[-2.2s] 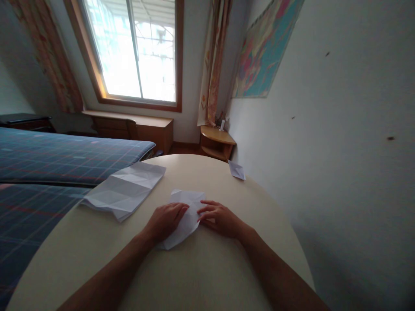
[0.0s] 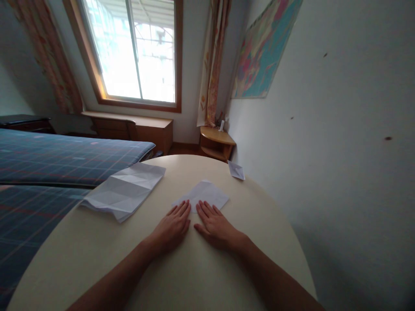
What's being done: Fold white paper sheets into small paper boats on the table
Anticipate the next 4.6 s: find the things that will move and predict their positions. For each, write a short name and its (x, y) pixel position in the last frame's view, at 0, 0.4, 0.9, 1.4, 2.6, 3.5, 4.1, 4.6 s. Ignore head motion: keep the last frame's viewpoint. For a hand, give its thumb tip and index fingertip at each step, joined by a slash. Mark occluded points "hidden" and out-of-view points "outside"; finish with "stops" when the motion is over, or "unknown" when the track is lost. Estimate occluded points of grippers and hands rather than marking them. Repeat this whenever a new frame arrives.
white paper sheet being folded: (199, 201) (200, 205) (197, 213) (195, 215) (196, 212) stops
left hand: (189, 221)/(192, 206) (190, 215)/(195, 206) (190, 220)/(187, 205) (196, 228)/(191, 205) (179, 208)/(180, 200) (188, 225)/(186, 203) (189, 231)/(187, 204) (189, 233)/(187, 205)
right hand: (194, 225)/(195, 206) (191, 230)/(190, 210) (199, 239)/(193, 214) (201, 245)/(192, 214) (182, 249)/(178, 223) (210, 235)/(199, 226) (208, 211)/(208, 214) (207, 210)/(207, 212)

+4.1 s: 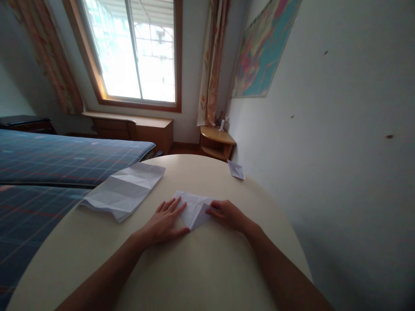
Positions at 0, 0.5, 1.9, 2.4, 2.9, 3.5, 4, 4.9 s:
left hand: (188, 230)/(186, 204) (188, 232)/(186, 205) (190, 224)/(193, 206) (191, 227)/(195, 207) (191, 227)/(195, 207) (193, 234)/(201, 218) (183, 214)/(183, 199) (188, 228)/(185, 203)
right hand: (207, 210)/(207, 214) (206, 209)/(206, 212) (202, 217)/(204, 201) (198, 230)/(202, 208) (200, 227)/(205, 205) (198, 220)/(195, 204) (188, 233)/(189, 209) (188, 234)/(195, 210)

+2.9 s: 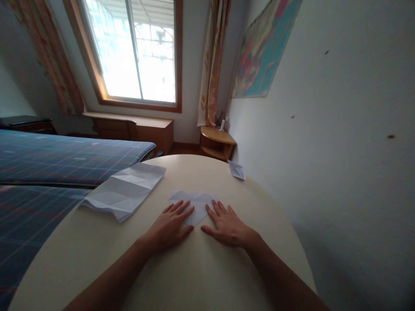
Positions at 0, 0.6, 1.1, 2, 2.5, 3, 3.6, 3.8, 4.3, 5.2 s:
white paper sheet being folded: (195, 208) (195, 215) (197, 216) (195, 214) (195, 214) (193, 212) (195, 212) (196, 213) (202, 213) (199, 237)
left hand: (192, 227)/(196, 207) (194, 235)/(202, 219) (184, 214)/(184, 199) (189, 229)/(185, 203) (191, 227)/(186, 203) (189, 226)/(181, 200) (188, 226)/(190, 206) (188, 225)/(192, 208) (192, 230)/(201, 218) unknown
right hand: (201, 228)/(206, 205) (199, 221)/(196, 205) (189, 233)/(190, 210) (189, 234)/(195, 210) (187, 235)/(194, 214) (191, 237)/(194, 212) (209, 212)/(209, 199) (208, 214)/(207, 200) (206, 220)/(207, 202) (212, 224)/(202, 214)

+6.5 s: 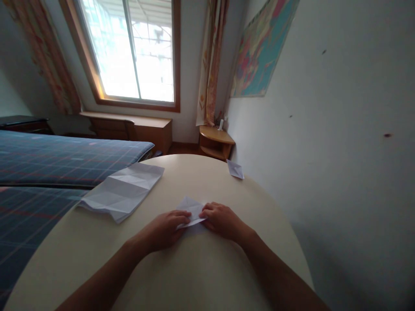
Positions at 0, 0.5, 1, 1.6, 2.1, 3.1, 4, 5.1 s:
left hand: (183, 229)/(192, 225) (182, 219)/(182, 223) (179, 219)/(189, 211) (188, 223)/(196, 219) (197, 232)/(198, 213) (186, 219)/(182, 203) (185, 220)/(191, 208) (186, 219)/(191, 207)
right hand: (204, 221)/(201, 220) (202, 214)/(201, 215) (203, 213)/(198, 207) (206, 211)/(201, 205) (206, 210)/(202, 202) (190, 222)/(192, 206) stops

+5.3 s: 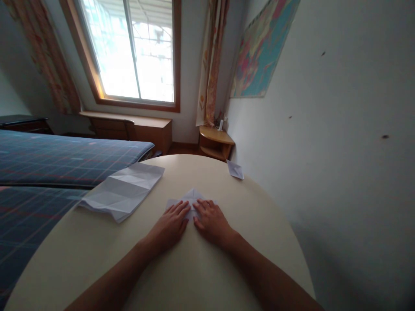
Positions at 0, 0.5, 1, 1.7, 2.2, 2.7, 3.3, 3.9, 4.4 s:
white paper sheet being folded: (192, 208) (191, 208) (191, 218) (191, 231) (186, 230) (192, 220) (197, 209) (196, 203) (196, 203)
left hand: (186, 219)/(192, 207) (186, 218)/(184, 203) (182, 212)/(175, 200) (186, 220)/(182, 201) (186, 221)/(190, 216) (197, 239)/(199, 222) (188, 220)/(196, 216) (183, 207)/(183, 206) (181, 200)/(177, 197)
right hand: (194, 218)/(192, 205) (192, 223)/(198, 204) (198, 226)/(204, 226) (208, 210)/(200, 205) (204, 216)/(200, 216) (204, 220)/(199, 219) (208, 212)/(203, 210) (211, 201)/(210, 193) (215, 194)/(215, 188)

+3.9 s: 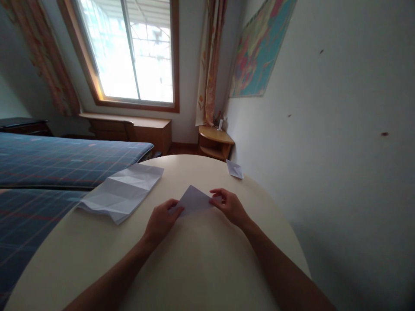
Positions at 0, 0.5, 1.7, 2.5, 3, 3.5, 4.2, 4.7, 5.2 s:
white paper sheet being folded: (195, 203) (196, 203) (196, 212) stops
left hand: (183, 207)/(183, 206) (180, 200)/(177, 197) (174, 210)/(176, 207) (174, 211)/(175, 206) (174, 210)/(177, 209) (175, 210)/(178, 208) (176, 219)/(183, 220) (186, 221)/(186, 218) (185, 221)/(184, 212)
right hand: (210, 201)/(210, 193) (214, 194)/(215, 187) (216, 205)/(214, 201) (214, 208)/(214, 210) (212, 212)/(212, 210) (211, 211)/(211, 204) stops

